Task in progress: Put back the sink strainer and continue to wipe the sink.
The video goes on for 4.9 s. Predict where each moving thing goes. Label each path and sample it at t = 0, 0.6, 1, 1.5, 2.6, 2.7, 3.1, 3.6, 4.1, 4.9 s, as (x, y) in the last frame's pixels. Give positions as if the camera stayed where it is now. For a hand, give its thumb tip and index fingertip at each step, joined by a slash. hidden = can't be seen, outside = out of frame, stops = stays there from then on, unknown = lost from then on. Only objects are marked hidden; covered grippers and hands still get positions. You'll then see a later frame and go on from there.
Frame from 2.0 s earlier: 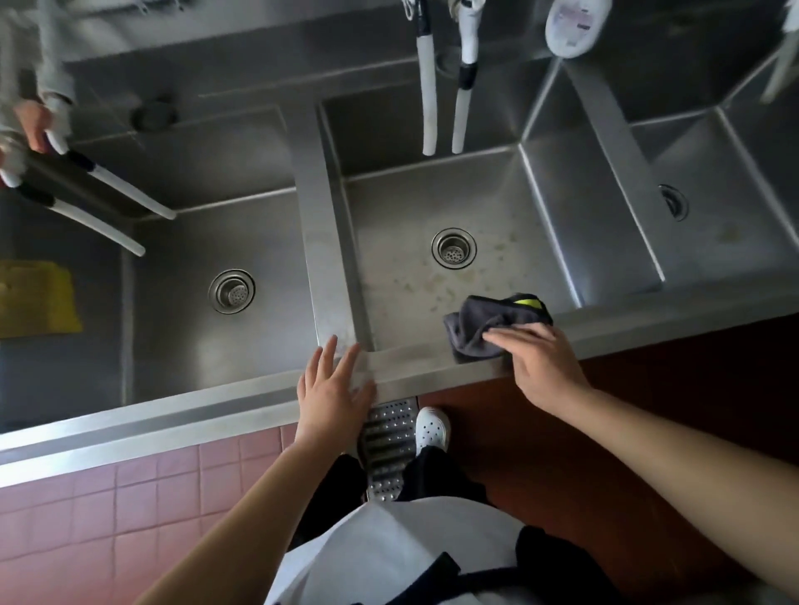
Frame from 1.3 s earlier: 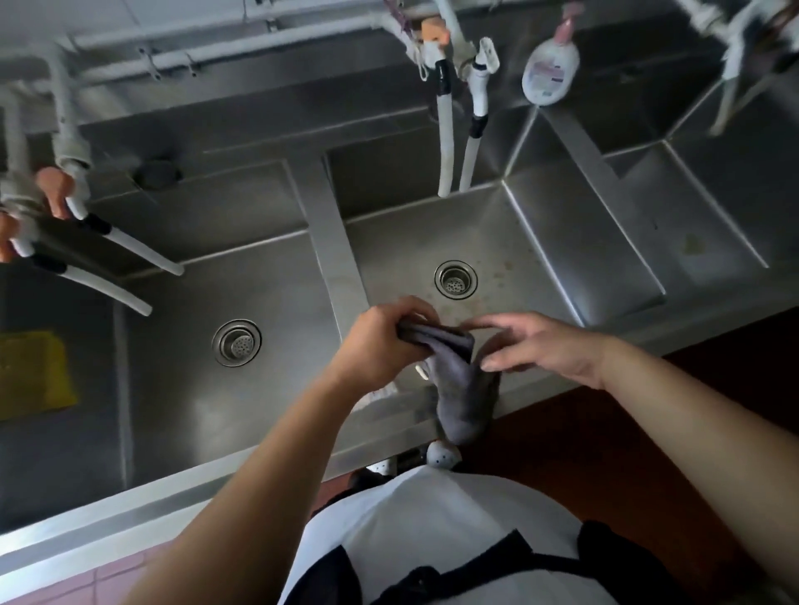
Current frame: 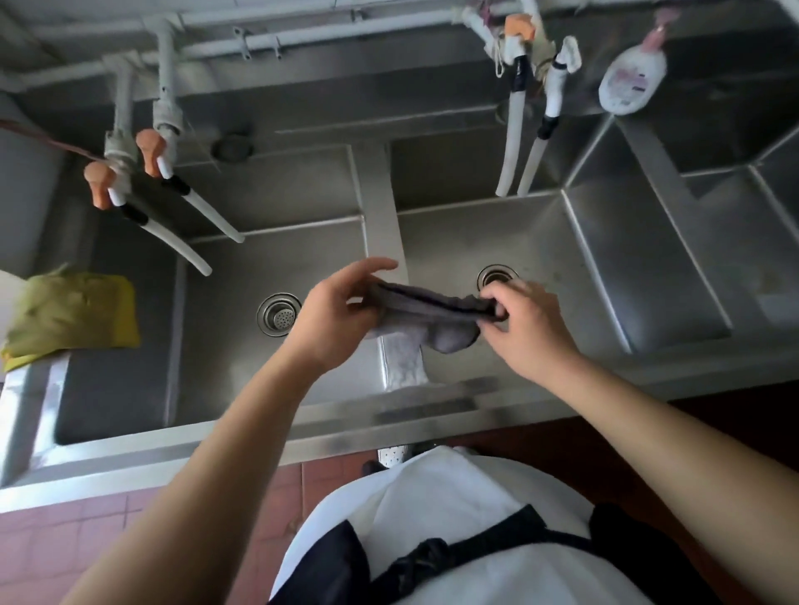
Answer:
dark grey cleaning cloth: (432, 313) (489, 362) (486, 426) (469, 406) (472, 304) (466, 300) (516, 266) (466, 233) (429, 242) (446, 272)
left hand: (368, 320)/(397, 273) (396, 390)/(415, 360) (434, 481)/(447, 453) (412, 410)/(397, 397) (450, 266)/(471, 232) (431, 223)/(438, 200) (428, 258)/(398, 227) (416, 264)/(395, 231) (411, 264)/(395, 230) (440, 366)/(414, 329)
right hand: (484, 320)/(483, 307) (533, 363)/(532, 351) (550, 453)/(532, 440) (504, 372)/(500, 358) (469, 319)/(457, 306) (460, 299)/(452, 292) (513, 259)/(509, 250) (444, 254)/(449, 235) (407, 275)/(405, 248) (430, 299)/(426, 280)

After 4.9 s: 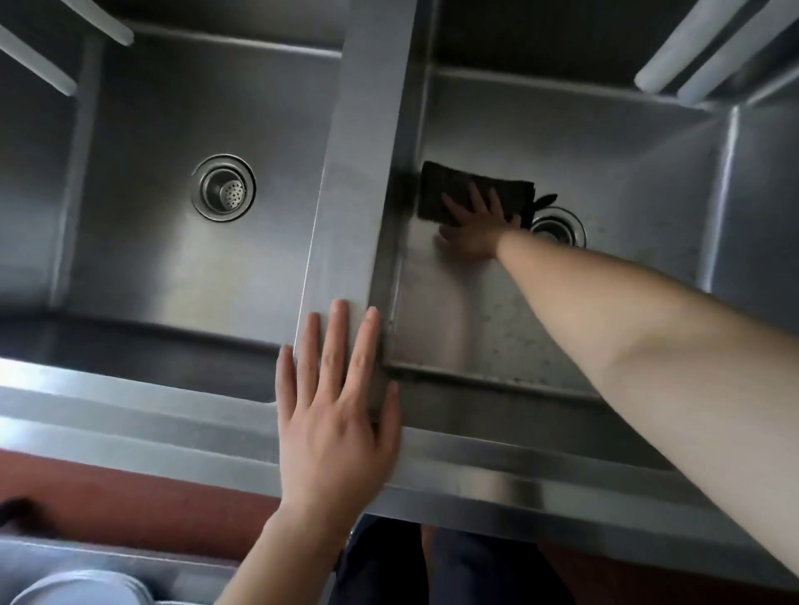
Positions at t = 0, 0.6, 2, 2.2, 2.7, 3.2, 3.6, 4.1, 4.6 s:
dark grey cleaning cloth: (477, 200) (438, 319) (522, 324) (549, 339) (535, 336) (465, 311) (595, 322) (522, 331) (508, 221)
left hand: (387, 387)/(363, 314) (384, 400)/(362, 310) (389, 404)/(367, 309) (409, 398)/(385, 312) (558, 356)/(555, 292) (481, 342)/(485, 280) (612, 356)/(616, 292) (528, 361)/(544, 305) (541, 231)/(501, 181)
right hand: (439, 234)/(445, 200) (446, 370)/(425, 366) (502, 346)/(499, 296) (590, 327)/(596, 290) (646, 395)/(657, 366) (651, 397)/(661, 382) (655, 412)/(670, 386) (657, 404)/(668, 376) (654, 409)/(666, 376)

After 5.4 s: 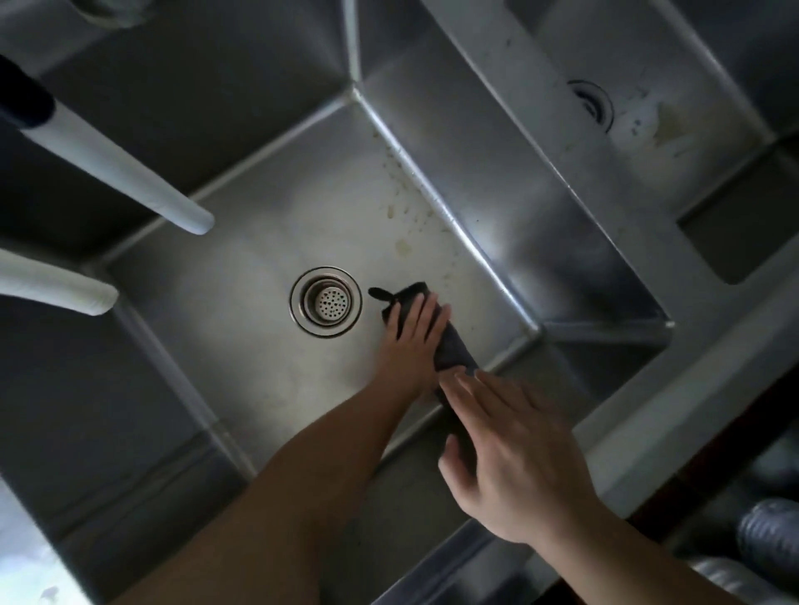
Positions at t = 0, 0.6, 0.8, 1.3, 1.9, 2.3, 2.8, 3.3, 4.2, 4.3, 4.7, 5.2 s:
dark grey cleaning cloth: (428, 337) (433, 338) (435, 338) (382, 220) (446, 255) (389, 177) (405, 190) (460, 357) (437, 363) (453, 354) (521, 348) (554, 403)
left hand: (457, 356)/(442, 304) (427, 362)/(402, 330) (439, 343)/(408, 308) (397, 226)/(359, 207) (460, 260)/(433, 231) (403, 179)/(370, 154) (417, 186)/(389, 157) (467, 375)/(483, 337) (434, 364)/(419, 351) (446, 353)/(438, 348) (519, 356)/(526, 353) (544, 418)/(573, 401)
right hand: (454, 445)/(450, 386) (512, 171)/(484, 104) (466, 87)/outside (465, 74)/outside (464, 72)/outside (467, 77)/outside (469, 72)/(447, 2) (607, 313)/(621, 236) (629, 332)/(642, 249) (629, 332)/(642, 249) (626, 335)/(638, 252) (647, 332)/(634, 260)

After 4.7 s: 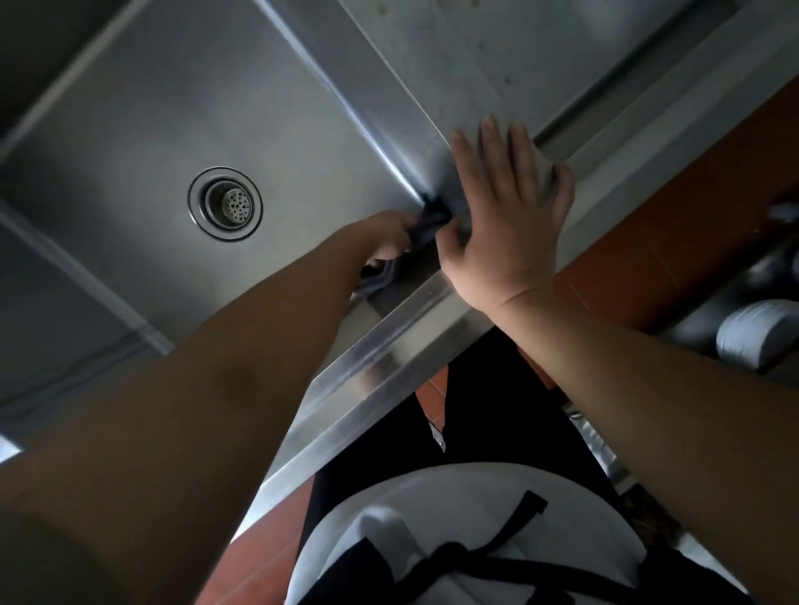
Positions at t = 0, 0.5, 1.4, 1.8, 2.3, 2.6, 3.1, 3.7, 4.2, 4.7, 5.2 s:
dark grey cleaning cloth: (409, 240) (387, 287) (597, 270) (592, 140) (430, 73) outside outside (464, 121) (495, 163) (470, 133) (378, 103)
left hand: (405, 248)/(418, 245) (374, 301)/(410, 285) (588, 342)/(548, 226) (390, 365)/(321, 342) (418, 341)/(337, 343) (417, 338)/(338, 341) (419, 339)/(339, 344) (419, 338)/(337, 341) (428, 304)/(391, 267) (434, 170)/(398, 150) (352, 71)/(396, 105)
right hand: (459, 221)/(466, 134) (458, 217)/(455, 143) (570, 288)/(521, 259) (570, 215)/(550, 183) (409, 133)/(385, 49) outside outside (475, 154)/(433, 125) (521, 124)/(494, 45) (456, 107)/(477, 66) (326, 10)/(339, 19)

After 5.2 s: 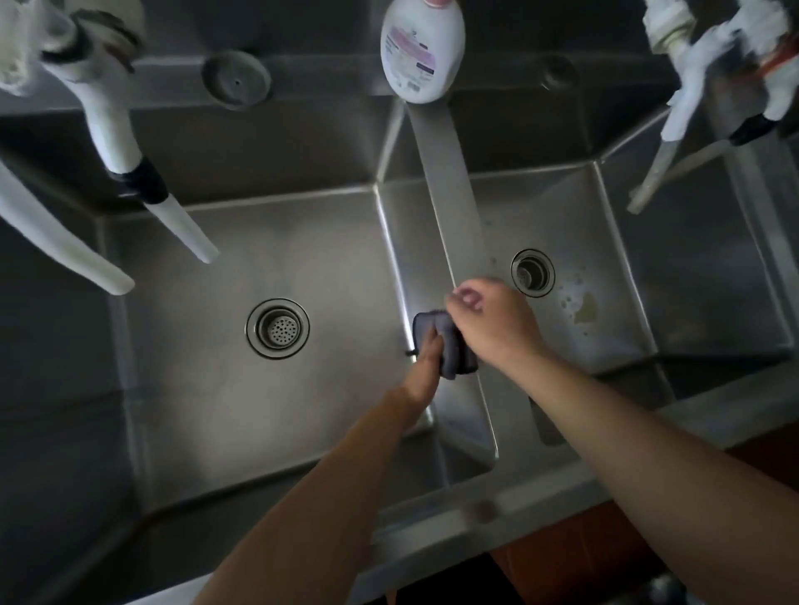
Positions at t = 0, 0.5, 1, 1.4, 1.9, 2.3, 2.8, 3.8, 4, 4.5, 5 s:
dark grey cleaning cloth: (444, 343) (438, 331) (433, 321) (427, 296) (420, 297) (419, 292) (398, 231) (386, 368) (429, 406) (520, 509) (366, 556)
right hand: (451, 300)/(453, 303) (470, 247)/(485, 224) (473, 241)/(486, 228) (470, 244)/(485, 228) (470, 245)/(484, 230) (470, 245)/(482, 231) (469, 247)/(482, 232) (457, 287)/(463, 247) (432, 452)/(420, 381) (538, 536)/(499, 496) (381, 589)/(346, 552)

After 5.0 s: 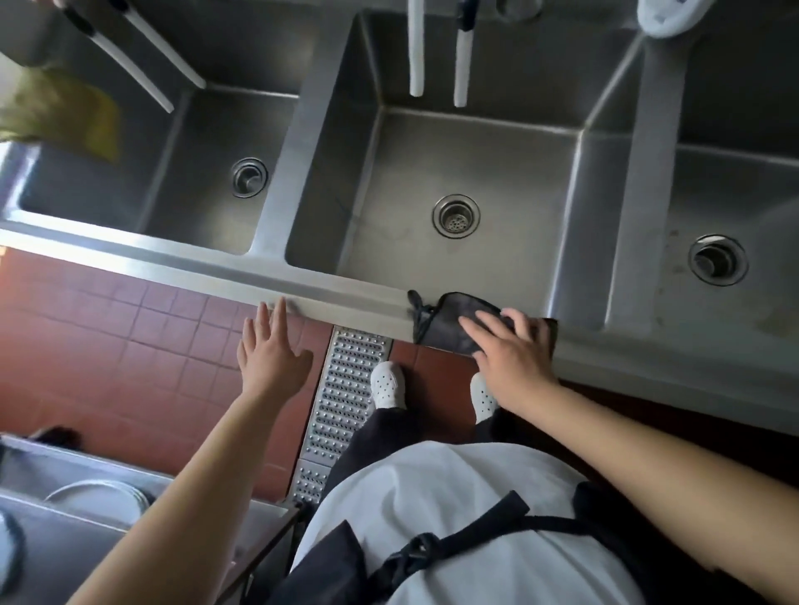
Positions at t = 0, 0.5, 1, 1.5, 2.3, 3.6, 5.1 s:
dark grey cleaning cloth: (474, 327) (286, 270) (406, 301) (600, 339) (783, 342) (693, 380) (788, 270)
left hand: (305, 354)/(278, 299) (259, 355)/(248, 292) (291, 299)/(299, 266) (560, 383)/(607, 308) (711, 309)/(769, 293) (636, 422)/(663, 361) (696, 195)/(674, 144)
right hand: (474, 352)/(462, 319) (289, 282)/(280, 266) (410, 312)/(406, 288) (616, 299)/(595, 308) outside (667, 442)/(710, 374) (794, 260)/(794, 245)

